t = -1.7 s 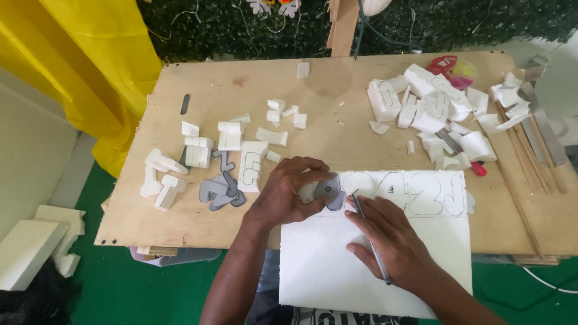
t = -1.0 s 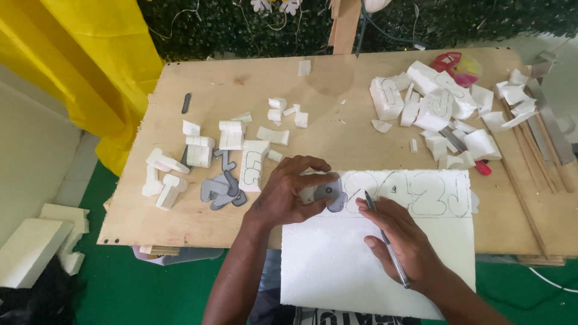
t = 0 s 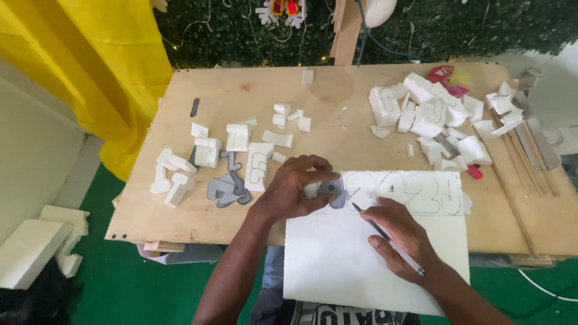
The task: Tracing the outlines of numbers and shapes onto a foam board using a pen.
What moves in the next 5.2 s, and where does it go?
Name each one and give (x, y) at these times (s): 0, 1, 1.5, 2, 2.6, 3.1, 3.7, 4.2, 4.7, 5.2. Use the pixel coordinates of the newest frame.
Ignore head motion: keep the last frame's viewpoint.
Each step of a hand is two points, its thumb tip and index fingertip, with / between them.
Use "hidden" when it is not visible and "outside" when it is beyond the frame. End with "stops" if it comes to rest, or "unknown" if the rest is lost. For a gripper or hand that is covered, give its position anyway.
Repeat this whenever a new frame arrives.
ballpoint pen: (388, 239) (386, 239) (385, 238) (381, 238) (377, 239) stops
right hand: (373, 236)/(365, 214) (371, 237)/(363, 219) (369, 235)/(361, 218) (366, 238)/(358, 219) (363, 236)/(354, 224) (364, 237)/(357, 228) (364, 237)/(356, 226) (365, 236)/(357, 225) (365, 237)/(358, 228) (362, 240)/(359, 231)

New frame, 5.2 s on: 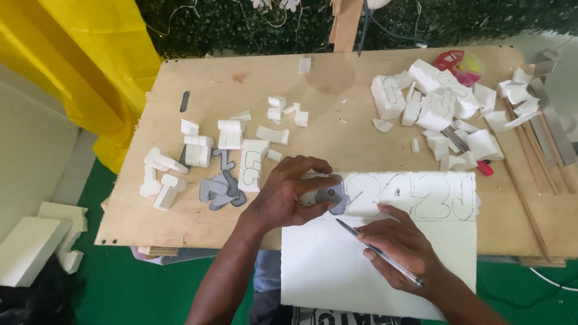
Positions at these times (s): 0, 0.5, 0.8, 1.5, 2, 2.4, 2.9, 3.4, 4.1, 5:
white foam board with traced numbers: (378, 243) (378, 243) (378, 243) (378, 243) (378, 243) (378, 243) (379, 245) (378, 244) (367, 222) (383, 220)
ballpoint pen: (379, 252) (378, 252) (378, 252) (376, 250) (377, 248) (399, 237) (387, 219) (467, 220) (411, 144) (395, 143)
gray number 4 template: (333, 196) (333, 197) (333, 196) (334, 196) (333, 195) (333, 194) (330, 192) (328, 194) (315, 198) (337, 169)
left hand: (331, 201)/(338, 181) (332, 201)/(339, 182) (333, 201)/(339, 185) (332, 203)/(340, 185) (332, 202)/(340, 184) (329, 201)/(337, 179) (325, 193)/(329, 172) (322, 203)/(322, 170) (308, 210)/(300, 184) (316, 174)/(321, 172)
right hand: (365, 250)/(361, 241) (365, 248)/(359, 240) (365, 249)/(358, 239) (362, 246)/(356, 237) (365, 246)/(358, 236) (387, 239)/(376, 223) (376, 223)/(360, 208) (442, 231)/(457, 200) (406, 162)/(399, 131) (383, 152)/(375, 127)

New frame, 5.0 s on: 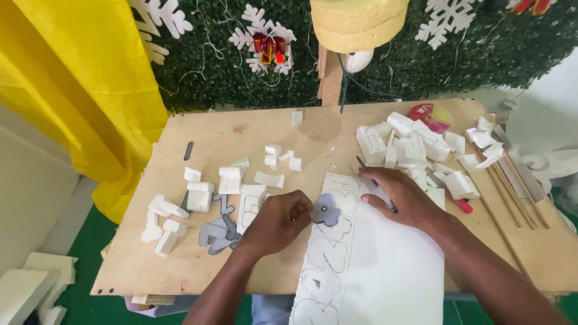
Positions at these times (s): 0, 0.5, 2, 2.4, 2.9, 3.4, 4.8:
white foam board with traced numbers: (372, 257) (375, 260) (371, 267) (371, 263) (361, 254) stops
ballpoint pen: (377, 185) (384, 188) (384, 196) (388, 192) (396, 205) (392, 209) (391, 204)
gray number 4 template: (326, 210) (355, 195) (359, 200) (362, 196) (370, 208) (368, 211) (365, 207)
left hand: (308, 216)/(312, 214) (341, 203)/(344, 200) (331, 194)/(331, 173) (327, 195)/(326, 172) (303, 189)/(302, 171) (308, 190)/(306, 173) (313, 195)/(309, 175)
right hand: (367, 193)/(358, 172) (367, 191)/(362, 182) (372, 198)/(367, 190) (374, 194)/(369, 185) (384, 206)/(377, 194) (380, 209)/(374, 199) (379, 209)/(373, 194)

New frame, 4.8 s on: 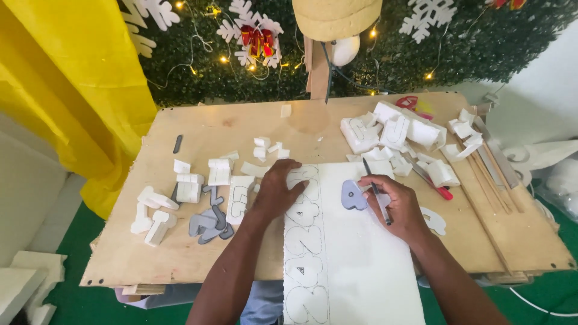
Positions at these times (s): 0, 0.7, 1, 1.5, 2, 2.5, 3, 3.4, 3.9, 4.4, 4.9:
ballpoint pen: (377, 190) (414, 187) (406, 197) (419, 180) (411, 197) (372, 216) (395, 203) (435, 181) (412, 191) (411, 186) (427, 198)
gray number 4 template: (353, 195) (350, 202) (350, 202) (350, 202) (350, 202) (352, 205) (340, 209) stops
left hand: (303, 184)/(299, 165) (295, 183)/(294, 165) (295, 185)/(295, 166) (296, 185)/(297, 166) (293, 180)/(294, 163) (295, 181)/(296, 165) (288, 180)/(291, 163) (284, 178)/(288, 162) (286, 176)/(288, 160) (288, 174)/(288, 159) (304, 186)/(298, 163)
right hand: (366, 195)/(360, 181) (420, 186)/(407, 175) (419, 198)/(412, 188) (419, 189)/(419, 188) (397, 199)/(395, 184) (362, 227)/(357, 205) (384, 203)/(377, 192) (422, 186)/(429, 193) (406, 197)/(410, 187) (412, 194)/(416, 187) (345, 223)/(343, 197)

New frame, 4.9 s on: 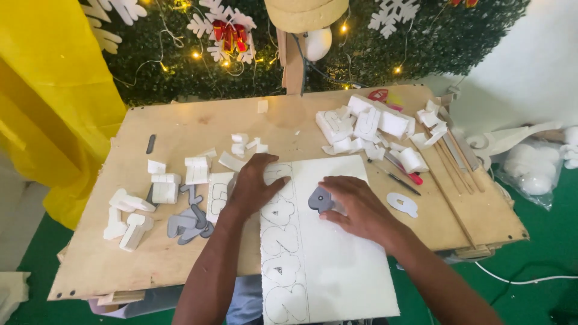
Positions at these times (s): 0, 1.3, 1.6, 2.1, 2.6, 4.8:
white foam board with traced numbers: (323, 235) (322, 239) (326, 235) (318, 227) (236, 216) (211, 128)
gray number 4 template: (321, 200) (384, 176) stops
left hand: (284, 179)/(277, 158) (283, 181)/(272, 159) (284, 177)/(270, 160) (244, 173)/(212, 150) (165, 235)/(161, 196) (178, 87)/(190, 85)
right hand: (325, 213)/(321, 188) (383, 193)/(383, 186) (366, 204)/(369, 189) (369, 194)/(372, 174) (332, 200)/(328, 190) (331, 200)/(328, 196)

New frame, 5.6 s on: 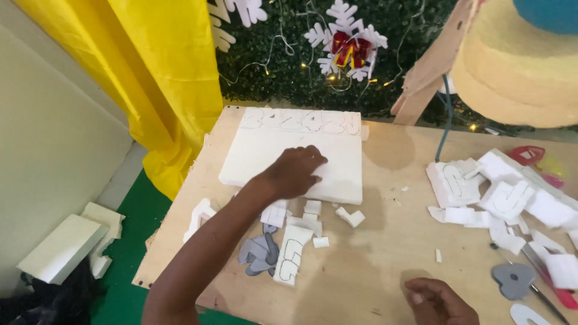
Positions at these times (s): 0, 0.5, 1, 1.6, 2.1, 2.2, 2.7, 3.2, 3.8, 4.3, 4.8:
left hand: (317, 179)/(323, 160) (315, 191)/(326, 171) (302, 178)/(317, 175) (325, 214)/(337, 195) (389, 324)/(399, 307) (385, 320)/(397, 305) (379, 322)/(388, 308) (381, 322)/(388, 304) (385, 323)/(390, 303) (386, 321)/(392, 303) (344, 277)/(350, 260)
right hand: (413, 293)/(410, 288) (412, 311)/(407, 298) (414, 318)/(411, 306) outside/(429, 318) outside outside outside outside outside outside outside

